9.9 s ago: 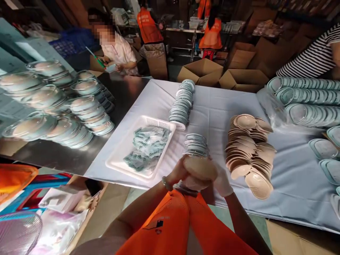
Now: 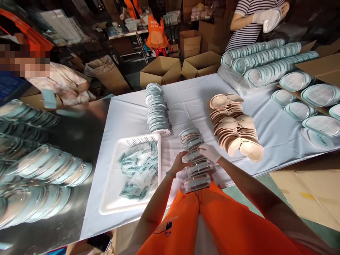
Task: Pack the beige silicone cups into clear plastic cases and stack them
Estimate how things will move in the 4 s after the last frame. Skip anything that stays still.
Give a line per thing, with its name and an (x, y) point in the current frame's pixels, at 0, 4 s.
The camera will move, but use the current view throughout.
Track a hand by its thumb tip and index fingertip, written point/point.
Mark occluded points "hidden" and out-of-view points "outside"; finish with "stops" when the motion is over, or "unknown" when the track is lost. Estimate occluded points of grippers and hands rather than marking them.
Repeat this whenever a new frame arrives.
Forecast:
left hand: (192, 164)/(189, 152) (200, 178)/(198, 164)
right hand: (196, 155)/(196, 155) (203, 194)/(197, 184)

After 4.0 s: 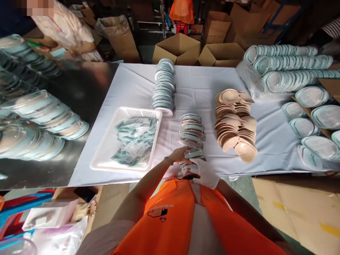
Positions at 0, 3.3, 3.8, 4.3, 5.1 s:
stack of clear cases with beige cups: (191, 147) (40, 102) (31, 100) stops
left hand: (191, 164)/(193, 151) (60, 121)/(80, 120) (80, 121)/(87, 121) (110, 140)/(109, 138) (167, 107)/(166, 99)
right hand: (190, 178)/(187, 168) (70, 101)/(55, 91) (121, 102)/(119, 100) (182, 100)/(182, 99) (152, 57)/(159, 52)

